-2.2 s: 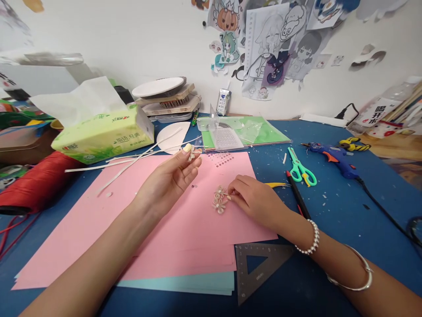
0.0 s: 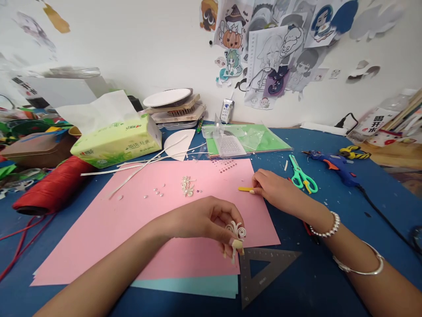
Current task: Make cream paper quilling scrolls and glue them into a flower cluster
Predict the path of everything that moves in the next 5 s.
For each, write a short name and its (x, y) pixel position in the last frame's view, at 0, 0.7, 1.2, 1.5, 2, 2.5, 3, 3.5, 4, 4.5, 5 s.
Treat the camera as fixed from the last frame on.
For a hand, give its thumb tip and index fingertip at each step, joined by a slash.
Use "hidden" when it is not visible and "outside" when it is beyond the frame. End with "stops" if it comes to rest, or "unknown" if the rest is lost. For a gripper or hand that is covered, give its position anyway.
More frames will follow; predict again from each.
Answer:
yellow tweezers: (248, 189) (269, 173) (282, 158) (266, 146) (263, 168) (254, 197) (253, 199) (253, 203) stops
cream quilled scroll piece with tails: (237, 234) (240, 215) (239, 214) (236, 207) (231, 203) (236, 212) (236, 213) (236, 216) stops
left hand: (241, 245)/(243, 236) (244, 221)/(241, 216) (242, 222)/(244, 213) (239, 204)/(241, 206) (234, 201)/(235, 201) (234, 210)/(234, 207) (235, 210)/(234, 209) (234, 214)/(234, 211) stops
right hand: (255, 188)/(256, 191) (266, 170)/(263, 154) (294, 151)/(282, 159) (271, 167)/(269, 156) (269, 179)/(256, 169) (258, 204)/(258, 202) (258, 206)/(258, 203) (258, 208)/(259, 209) (258, 207)/(256, 204) (258, 209)/(258, 212) (259, 207)/(260, 214)

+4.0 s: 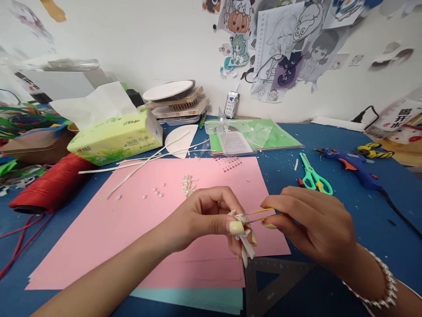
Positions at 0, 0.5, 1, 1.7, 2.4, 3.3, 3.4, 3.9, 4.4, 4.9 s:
yellow tweezers: (265, 213) (265, 218) (267, 217) (265, 214) (263, 218) (265, 215) (266, 216) (261, 221) stops
cream quilled scroll piece with tails: (243, 231) (242, 233) (242, 231) (242, 231) (242, 232) (243, 232) (243, 233) (241, 235) (239, 238) (240, 240)
left hand: (242, 227)/(241, 225) (241, 230)/(241, 228) (241, 229)/(241, 226) (242, 229)/(239, 226) (240, 229)/(239, 223) (244, 229)/(241, 229) (244, 230)/(241, 228) (239, 231)/(239, 228) (238, 234)/(238, 231) (236, 239)/(235, 232)
right hand: (269, 219)/(265, 213) (268, 221)/(268, 222) (270, 219)/(270, 225) (267, 218)/(265, 215) (265, 219)/(259, 226) (268, 216)/(262, 218) (267, 218)/(263, 220) (260, 221)/(264, 235) (259, 222)/(264, 239) (259, 225)/(263, 241)

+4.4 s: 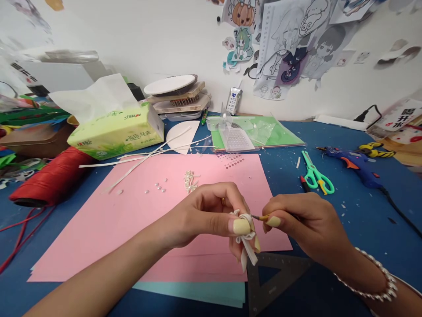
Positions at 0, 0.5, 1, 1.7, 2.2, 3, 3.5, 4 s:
yellow tweezers: (265, 218) (266, 219) (264, 217) (292, 181) (270, 208) (301, 177) (270, 186) (263, 190)
cream quilled scroll piece with tails: (246, 232) (246, 234) (245, 234) (247, 240) (246, 233) (250, 235) (212, 169) hidden
left hand: (245, 227)/(244, 225) (243, 232)/(242, 226) (241, 232)/(242, 226) (244, 240)/(244, 231) (246, 228)/(243, 226) (255, 231)/(248, 228) (219, 166)/(215, 173) (238, 188)/(236, 179)
right hand: (265, 217)/(269, 234) (265, 219)/(268, 236) (262, 215)/(265, 234) (291, 183)/(286, 206) (265, 212)/(260, 217) (298, 179)/(287, 195) (266, 186)/(268, 187) (262, 194)/(255, 192)

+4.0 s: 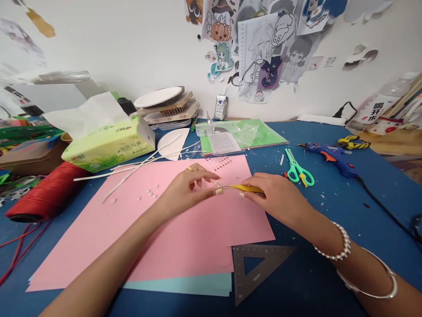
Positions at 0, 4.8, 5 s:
yellow tweezers: (247, 188) (251, 179) (251, 180)
right hand: (245, 192)/(240, 191) (251, 184)/(252, 184) (251, 184)/(252, 185)

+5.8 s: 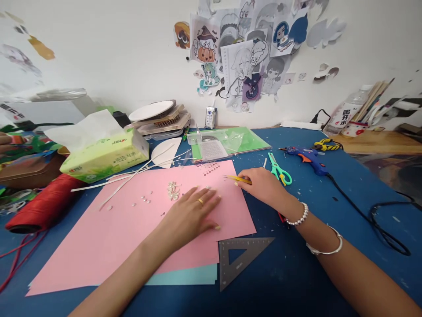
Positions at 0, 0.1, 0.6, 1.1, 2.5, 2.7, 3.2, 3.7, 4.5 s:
yellow tweezers: (239, 179) (240, 177) (238, 179) (231, 181) (236, 176) (236, 173) (234, 177) (231, 180) (240, 185)
long cream paper strip: (139, 169) (139, 169) (139, 169) (139, 169) hidden hidden (130, 172) (123, 165) (231, 177)
left hand: (217, 223)/(220, 198) (201, 207)/(201, 186) (199, 214)/(199, 219) (241, 217)/(222, 220) (121, 163)/(126, 152) (124, 177)/(128, 167) (134, 170)/(134, 174) (124, 166)/(124, 165) (225, 192)/(232, 190)
right hand: (238, 182)/(242, 184) (239, 181)/(242, 183) (238, 183)/(239, 183) (237, 183)/(231, 182) (240, 179)/(237, 178) (243, 175)/(238, 176) (241, 177)/(236, 179) (237, 179)/(234, 182) (241, 167)/(235, 166)

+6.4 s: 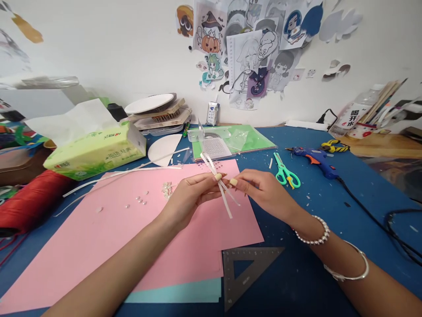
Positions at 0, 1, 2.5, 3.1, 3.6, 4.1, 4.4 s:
long cream paper strip: (218, 179) (221, 186) (220, 186) (220, 188) (221, 190) (232, 212) (233, 214)
left hand: (220, 176)/(227, 177) (224, 178)/(225, 181) (223, 178)/(223, 185) (221, 176)/(224, 178) (223, 180)/(226, 184) (239, 203)/(242, 205) (241, 205)/(242, 205)
right hand: (234, 181)/(234, 193) (226, 200)/(229, 216) (225, 203)/(223, 213) (222, 214)/(229, 219) (223, 219)/(224, 218) (238, 181)/(227, 183) (237, 181)/(235, 186)

